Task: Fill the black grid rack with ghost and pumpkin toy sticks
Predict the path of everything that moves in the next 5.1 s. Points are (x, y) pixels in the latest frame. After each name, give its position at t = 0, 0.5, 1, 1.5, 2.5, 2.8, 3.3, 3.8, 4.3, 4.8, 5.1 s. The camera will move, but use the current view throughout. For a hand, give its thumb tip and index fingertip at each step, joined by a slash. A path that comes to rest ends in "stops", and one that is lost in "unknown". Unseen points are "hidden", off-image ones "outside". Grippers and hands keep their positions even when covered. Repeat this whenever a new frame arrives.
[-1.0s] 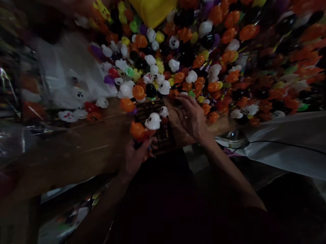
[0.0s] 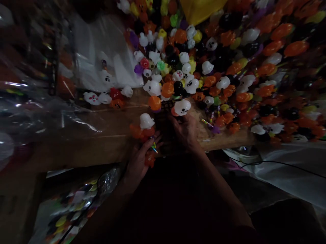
white ghost stick with orange collar: (147, 122) (146, 124) (148, 125) (149, 124) (157, 123) (148, 125) (149, 120) (148, 122) (146, 123) stops
white ghost stick with black face: (182, 107) (181, 99) (172, 102) (168, 103) stops
orange pumpkin stick with red collar: (135, 130) (134, 130) (133, 133) (134, 135) (142, 131) (181, 113) (204, 117) (198, 106) (190, 104) (188, 106) (182, 104)
orange pumpkin stick with dark collar: (150, 159) (150, 158) (149, 160) (150, 161) (153, 158) (150, 157) (156, 159) (155, 157) (157, 155) (156, 153) (156, 153)
left hand: (156, 138)/(154, 130) (154, 137)/(154, 131) (153, 138)/(154, 131) (154, 140)/(154, 139) (156, 141)/(153, 140) (155, 138)/(152, 138) (163, 136)/(162, 133) (160, 137)/(160, 135) (159, 136)/(160, 134) stops
right hand: (170, 116)/(169, 114) (167, 108)/(167, 108) (164, 108)/(167, 108) (169, 113)/(170, 107) (151, 143)/(151, 144) (174, 128)/(177, 127) (189, 127)/(188, 129) (185, 122)/(184, 121) (178, 113)/(178, 112) (176, 111)/(178, 112) (172, 111)/(175, 113)

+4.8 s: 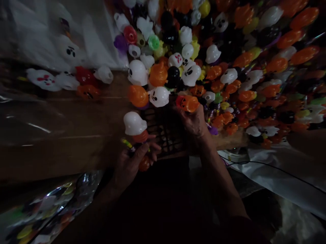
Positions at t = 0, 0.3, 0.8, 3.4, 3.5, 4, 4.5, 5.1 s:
white ghost stick with orange collar: (134, 125) (133, 124) (131, 116) (151, 127) (152, 130) (162, 139) (162, 139) (158, 145)
orange pumpkin stick with red collar: (188, 103) (181, 100) (181, 95) (179, 115) stops
orange pumpkin stick with dark collar: (145, 163) (144, 160) (143, 158) hidden hidden (180, 149) (194, 113) (210, 117)
left hand: (148, 142)/(154, 137) (149, 139)/(154, 134) (147, 135)/(152, 131) (160, 161)/(155, 162) (163, 167)/(155, 169) (167, 159)/(163, 163) (172, 150)/(175, 147) (169, 148)/(174, 146)
right hand: (172, 107)/(174, 108) (168, 107)/(170, 109) (165, 108)/(168, 106) (154, 162)/(137, 156) (152, 160)/(142, 155) (196, 141)/(193, 137) (193, 129)/(192, 131) (193, 130)/(189, 127)

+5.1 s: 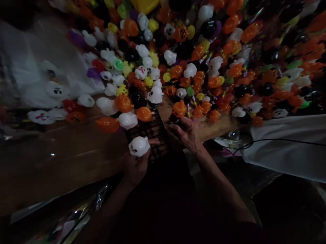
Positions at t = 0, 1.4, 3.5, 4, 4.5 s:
orange pumpkin stick with dark collar: (179, 108) (157, 99) stops
black-headed toy stick: hidden hidden hidden (274, 45) (248, 95)
left hand: (149, 147)/(156, 144) (135, 158)/(134, 154) unknown
right hand: (169, 125)/(167, 123) (149, 151)/(146, 144) (225, 93)/(218, 94) (272, 50)/(284, 39) (238, 99)/(245, 85)

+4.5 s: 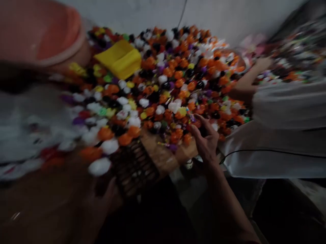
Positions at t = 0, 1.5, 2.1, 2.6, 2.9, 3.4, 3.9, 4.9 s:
black-headed toy stick: (194, 122) (106, 172) (118, 168) (130, 166) (135, 166) (128, 163) (131, 155) (110, 156)
right hand: (189, 125)/(191, 115) (118, 161)/(114, 156) (127, 164)/(120, 159) unknown

